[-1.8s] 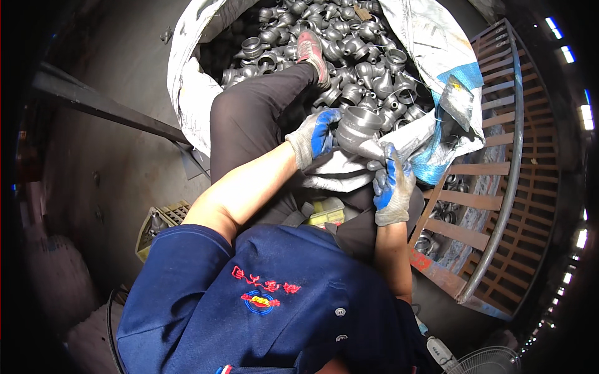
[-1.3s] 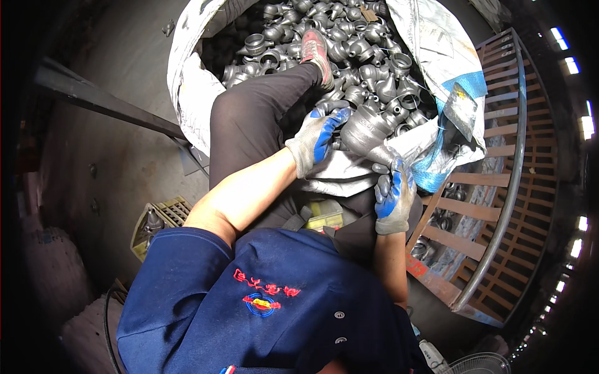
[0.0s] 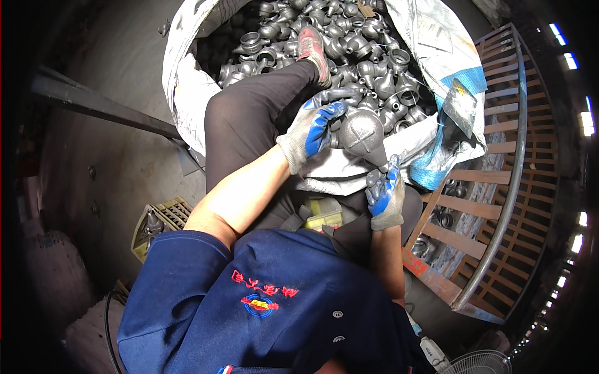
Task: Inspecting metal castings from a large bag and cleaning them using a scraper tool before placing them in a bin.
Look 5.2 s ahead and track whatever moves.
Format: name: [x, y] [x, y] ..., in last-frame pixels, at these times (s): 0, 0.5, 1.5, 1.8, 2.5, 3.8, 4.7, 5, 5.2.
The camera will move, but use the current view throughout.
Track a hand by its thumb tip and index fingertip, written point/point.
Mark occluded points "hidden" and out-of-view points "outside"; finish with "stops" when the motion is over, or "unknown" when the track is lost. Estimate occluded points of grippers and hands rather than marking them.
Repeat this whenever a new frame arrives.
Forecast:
rounded grey metal casting: [361, 134] [364, 135] [393, 153] [507, 206] hidden hidden hidden hidden hidden
rectangular metal plate with yellow stain: [460, 107] [460, 107] [460, 107] [460, 107] [463, 109] [474, 139] [458, 135] [424, 125] [392, 123]
thin metal scraper: hidden hidden hidden [551, 237] [519, 230] [431, 180] [424, 187] [418, 183] [403, 182]
left hand: [345, 106]/[353, 95] [348, 108]/[358, 94] [364, 126]/[366, 132] [350, 116]/[358, 123] [442, 106]/[442, 114] [402, 174]/[404, 153] [387, 172]/[390, 148] [383, 185]/[394, 159] [368, 182]/[380, 156]
right hand: [395, 160]/[382, 164] [393, 164]/[383, 168] [432, 168]/[434, 153] [531, 236]/[528, 223] [507, 241]/[514, 236] [423, 213]/[436, 190] [419, 208]/[427, 188] [418, 206]/[425, 181] [407, 200]/[412, 177]

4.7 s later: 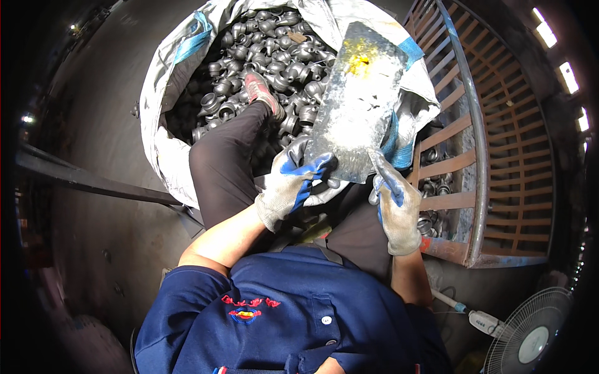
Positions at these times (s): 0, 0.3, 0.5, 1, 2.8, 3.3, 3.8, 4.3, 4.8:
rectangular metal plate with yellow stain: [358, 101] [311, 111] [289, 122] [287, 107] [287, 105] [295, 107] [303, 109] [342, 134] [344, 149]
thin metal scraper: [374, 163] [364, 161] [354, 167] [332, 166] [330, 165] [343, 153] [347, 152] [388, 235] [395, 254]
left hand: [325, 162]/[325, 143] [324, 173]/[329, 149] [315, 177]/[320, 153] [312, 168]/[315, 154] [309, 166]/[311, 152] [313, 170]/[312, 155] [313, 168]/[316, 155] [298, 171]/[301, 152] [293, 169]/[299, 158]
right hand: [379, 183]/[378, 162] [373, 181]/[371, 157] [364, 181]/[361, 159] [340, 177]/[336, 160] [337, 175]/[335, 159] [348, 164]/[347, 151] [348, 169]/[347, 155] [394, 254]/[391, 239] [389, 253]/[389, 252]

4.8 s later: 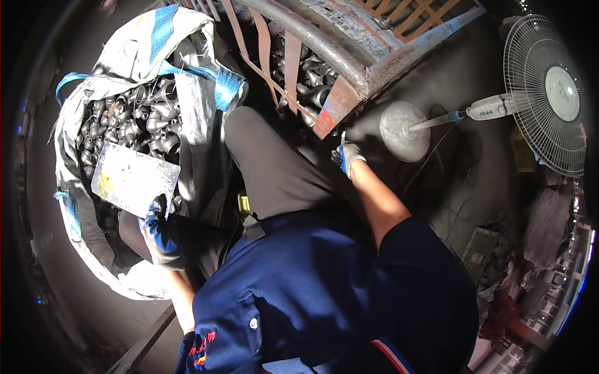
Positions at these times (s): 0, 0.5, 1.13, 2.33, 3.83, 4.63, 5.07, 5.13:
left hand: [168, 207]/[161, 196] [155, 206]/[153, 195] [160, 208]/[157, 195] [156, 216]/[154, 200] [148, 199]/[151, 189] stops
right hand: [337, 146]/[337, 145] [327, 147]/[328, 144] [342, 155]/[337, 138] [340, 158]/[338, 155] [381, 81]/[378, 78] [379, 85]/[378, 81] [379, 90]/[377, 87] [378, 91]/[379, 87]

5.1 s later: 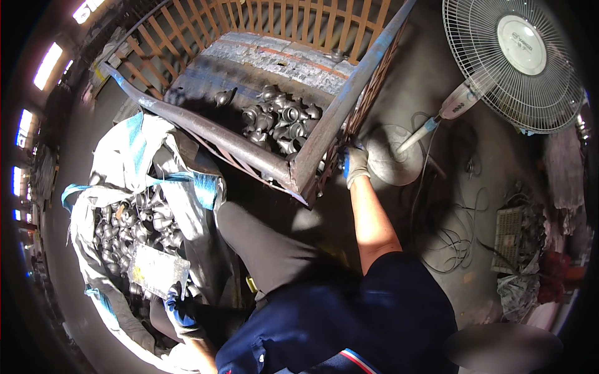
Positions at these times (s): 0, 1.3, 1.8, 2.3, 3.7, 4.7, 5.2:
thin metal scraper: hidden hidden hidden hidden hidden [345, 156] [351, 119]
left hand: [170, 293]/[174, 284] [179, 292]/[177, 283] [182, 293]/[178, 285] [179, 294]/[179, 287] [176, 290]/[179, 282] [184, 291]/[183, 285] [174, 290]/[176, 281]
right hand: [343, 141]/[342, 137] [338, 151]/[341, 138] [338, 153]/[340, 137] [336, 142]/[335, 136] [339, 146]/[343, 136] [342, 161]/[345, 150] [352, 118]/[357, 106]

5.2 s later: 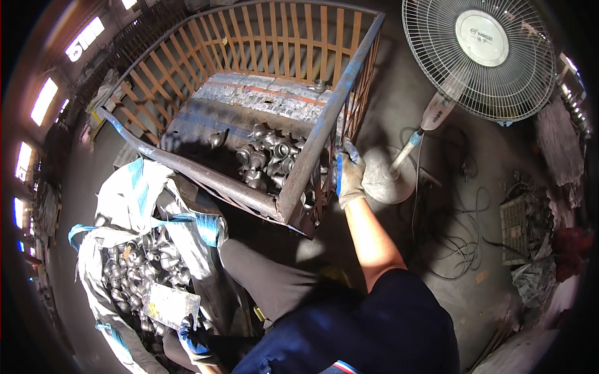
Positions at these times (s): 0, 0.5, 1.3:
right hand: [339, 147]/[343, 135] [344, 130]/[341, 132] [342, 135]/[341, 138]

